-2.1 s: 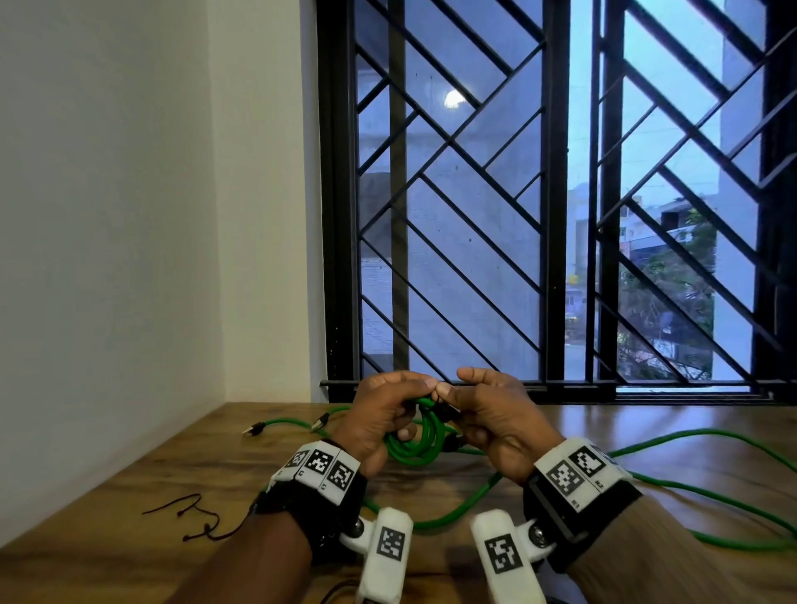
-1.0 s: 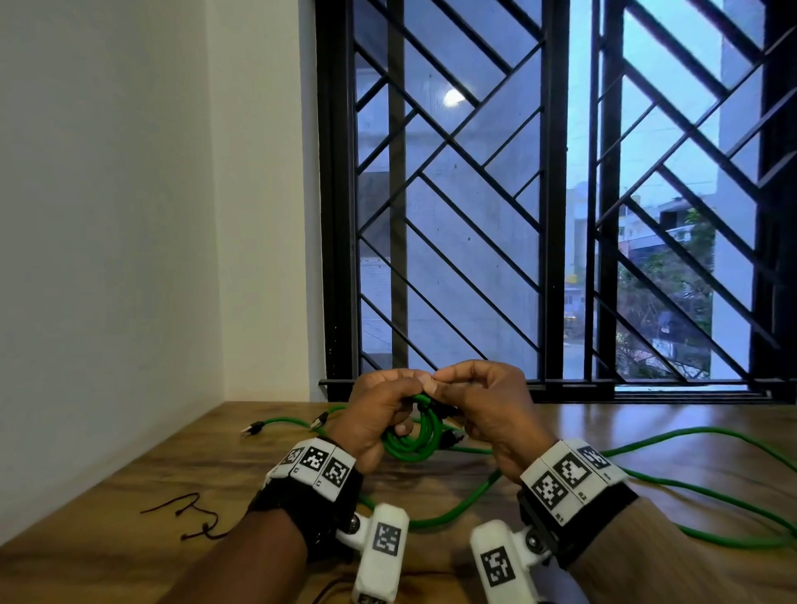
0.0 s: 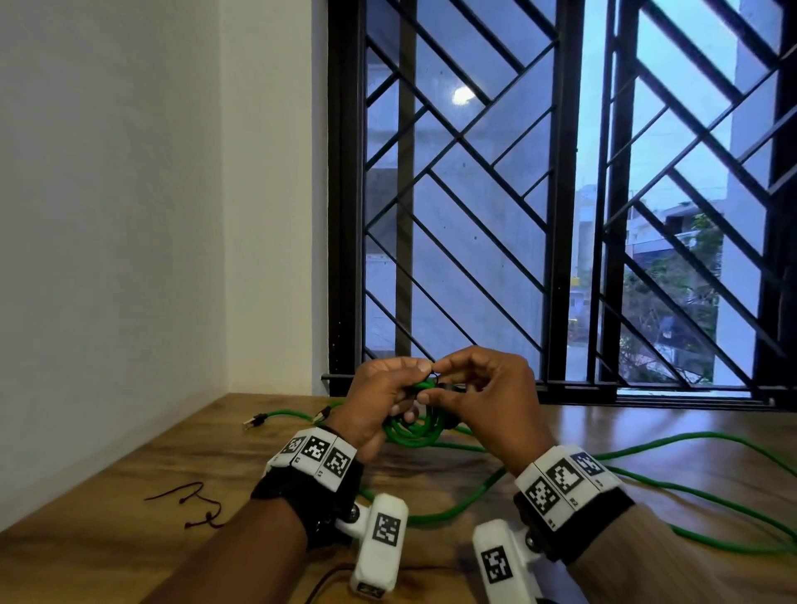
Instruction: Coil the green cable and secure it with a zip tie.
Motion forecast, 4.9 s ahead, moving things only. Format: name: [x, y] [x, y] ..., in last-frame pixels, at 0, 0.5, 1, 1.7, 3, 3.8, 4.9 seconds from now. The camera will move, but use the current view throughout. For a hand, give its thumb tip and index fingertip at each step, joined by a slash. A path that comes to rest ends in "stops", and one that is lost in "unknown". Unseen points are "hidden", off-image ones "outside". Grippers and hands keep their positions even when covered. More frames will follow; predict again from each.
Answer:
green cable: [415, 420] [418, 422] [425, 421] [426, 420] [432, 423] [450, 414] [443, 417]
black zip tie: [431, 377] [431, 381] [434, 376] [435, 370] [441, 378] [467, 378] [461, 381]
left hand: [426, 365]/[433, 376] [426, 365]/[436, 378] [428, 361]/[439, 371] [426, 362]/[428, 367] [437, 357]/[435, 379] [452, 381]/[453, 379] [464, 402]/[456, 381]
right hand: [421, 396]/[437, 374] [423, 398]/[432, 380] [423, 400]/[439, 377] [416, 395]/[441, 376] [445, 374]/[438, 373] [470, 368]/[468, 371] [469, 381]/[457, 374]

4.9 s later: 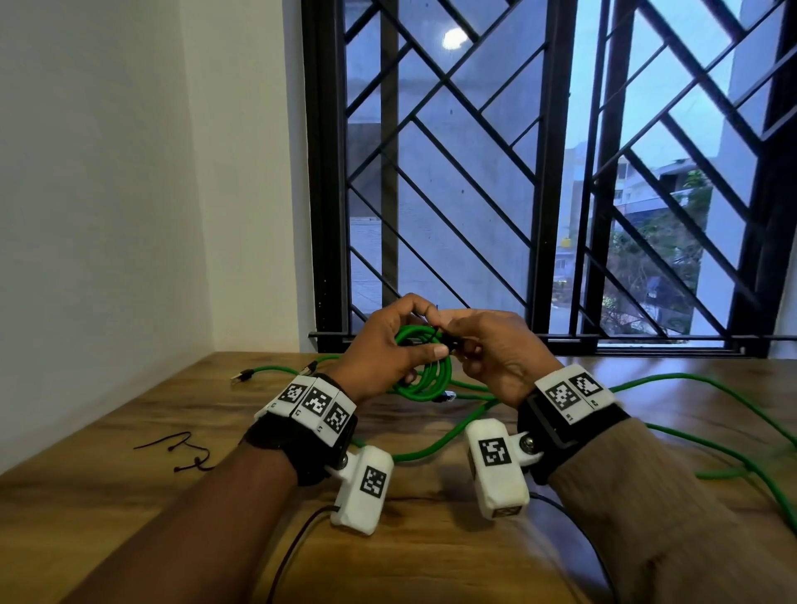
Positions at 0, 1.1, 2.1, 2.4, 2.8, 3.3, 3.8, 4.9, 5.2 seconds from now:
green cable: [423, 364] [423, 363] [422, 367] [424, 363] [425, 368] [427, 361] [429, 366] [416, 324] [452, 275]
black zip tie: [442, 329] [441, 318] [444, 331] [443, 320] [447, 330] [447, 317] [450, 331] [421, 280] [460, 221]
left hand: [444, 348]/[436, 328] [441, 348]/[433, 328] [442, 353]/[434, 336] [442, 347]/[433, 328] [446, 354]/[443, 335] [447, 345]/[441, 326] [449, 351]/[447, 333] [419, 299]/[412, 279] [452, 246]/[441, 220]
right hand: [450, 329]/[438, 323] [448, 325]/[438, 323] [447, 332]/[440, 330] [446, 325]/[437, 326] [440, 321]/[450, 329] [438, 322]/[441, 325] [442, 328]/[450, 327] [437, 316]/[444, 304] [484, 278]/[478, 281]

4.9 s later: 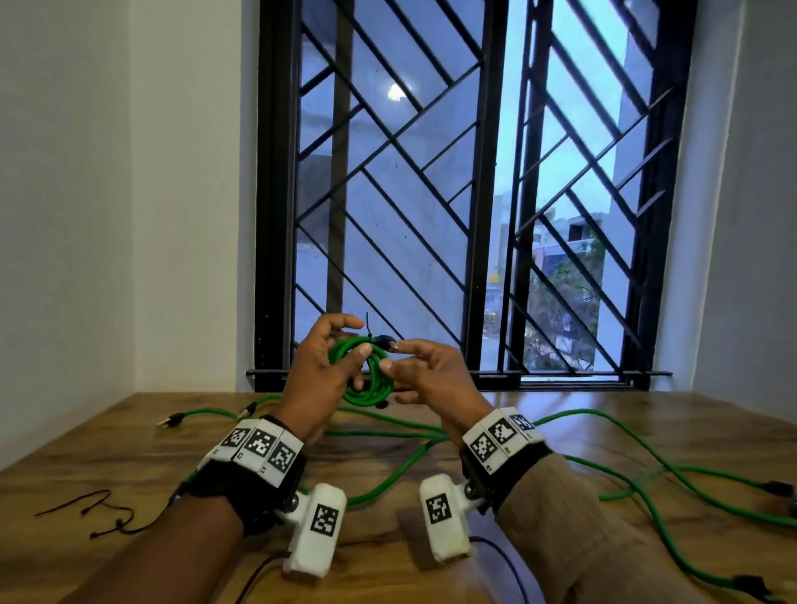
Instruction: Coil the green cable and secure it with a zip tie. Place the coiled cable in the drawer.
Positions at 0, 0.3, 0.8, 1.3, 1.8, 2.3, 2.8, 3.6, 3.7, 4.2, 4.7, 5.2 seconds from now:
green cable: [362, 370] [400, 325] outside outside outside outside outside outside outside outside outside outside
black zip tie: [369, 329] [406, 281] [676, 350] outside outside hidden hidden hidden hidden hidden hidden hidden
left hand: [367, 347]/[360, 328] [398, 302]/[388, 278] [789, 338]/[699, 328] outside outside outside outside outside outside outside outside outside
right hand: [383, 363]/[389, 350] [425, 333]/[420, 333] outside outside outside outside outside outside outside outside outside outside

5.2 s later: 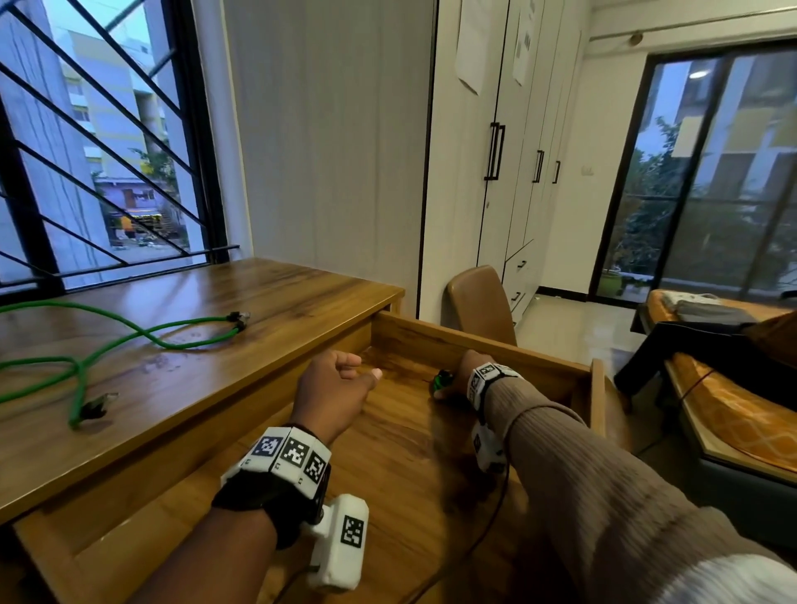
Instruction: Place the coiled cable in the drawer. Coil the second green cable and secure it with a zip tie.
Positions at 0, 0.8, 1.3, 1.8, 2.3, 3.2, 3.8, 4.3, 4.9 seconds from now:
green cable: [52, 381] [52, 381] [52, 381] [52, 381] [52, 381] outside outside outside outside
left hand: [376, 367]/[359, 356] [370, 362]/[354, 350] [368, 360]/[351, 349] [308, 288]/[294, 276] outside outside outside outside outside
right hand: [433, 397]/[463, 374] [429, 391]/[446, 370] [476, 301]/[468, 327] [517, 256]/[496, 274] [102, 233]/[132, 265] outside outside outside outside

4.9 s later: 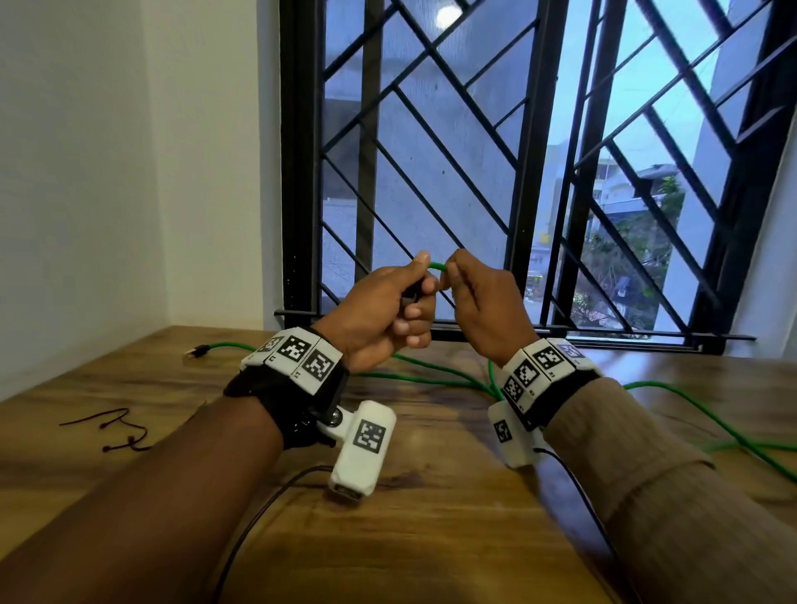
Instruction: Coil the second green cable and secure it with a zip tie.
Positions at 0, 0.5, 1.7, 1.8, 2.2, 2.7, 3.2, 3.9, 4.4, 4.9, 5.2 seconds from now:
green cable: [440, 268] [402, 301] [398, 255] [388, 248] [370, 266] [387, 307] [375, 244] [406, 291] [386, 281] [362, 238] [359, 271]
left hand: [427, 253]/[432, 291] [403, 246]/[416, 235] [379, 214]/[398, 245] [363, 213]/[404, 225] [369, 231]/[384, 234] [404, 244]/[395, 341] [351, 193]/[404, 204] [407, 246]/[385, 329] [343, 180]/[383, 278] [291, 173]/[369, 209] [360, 193]/[376, 246]
right hand: [452, 263]/[449, 286] [394, 307]/[392, 333] [433, 252]/[431, 288] [420, 267]/[422, 297] [383, 292]/[409, 315] [404, 281]/[426, 301] [410, 276]/[427, 303] [388, 299]/[415, 294] [428, 254]/[436, 279] [387, 301]/[405, 315] [386, 302]/[414, 309]

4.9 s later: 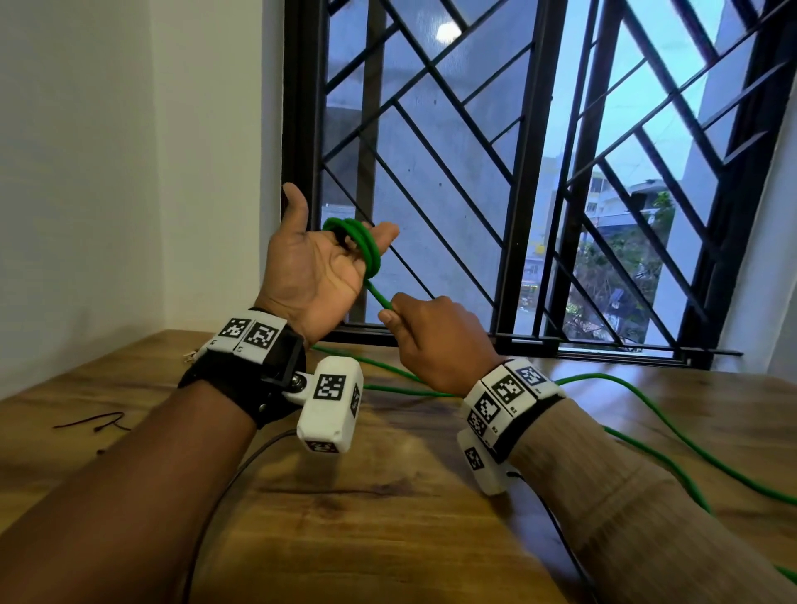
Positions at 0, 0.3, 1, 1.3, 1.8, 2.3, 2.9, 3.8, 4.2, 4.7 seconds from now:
green cable: [359, 249] [356, 281] [374, 301] [354, 261] [370, 263] [369, 274] [373, 287] [380, 309] [370, 307] [372, 292]
left hand: [292, 187]/[366, 222] [358, 207]/[373, 258] [377, 219]/[375, 321] [317, 186]/[350, 245] [350, 212]/[382, 236] [376, 230]/[387, 257] [403, 239]/[415, 301] [371, 236]/[385, 314] [346, 222]/[373, 298] [381, 234]/[364, 278]
right hand: [382, 311]/[399, 325] [381, 312]/[408, 320] [403, 284]/[414, 294] [416, 282]/[418, 299] [382, 312]/[398, 321] [371, 325]/[379, 307] [374, 325]/[390, 297] [353, 343]/[377, 309] [363, 336]/[368, 309] [380, 309]/[374, 306]

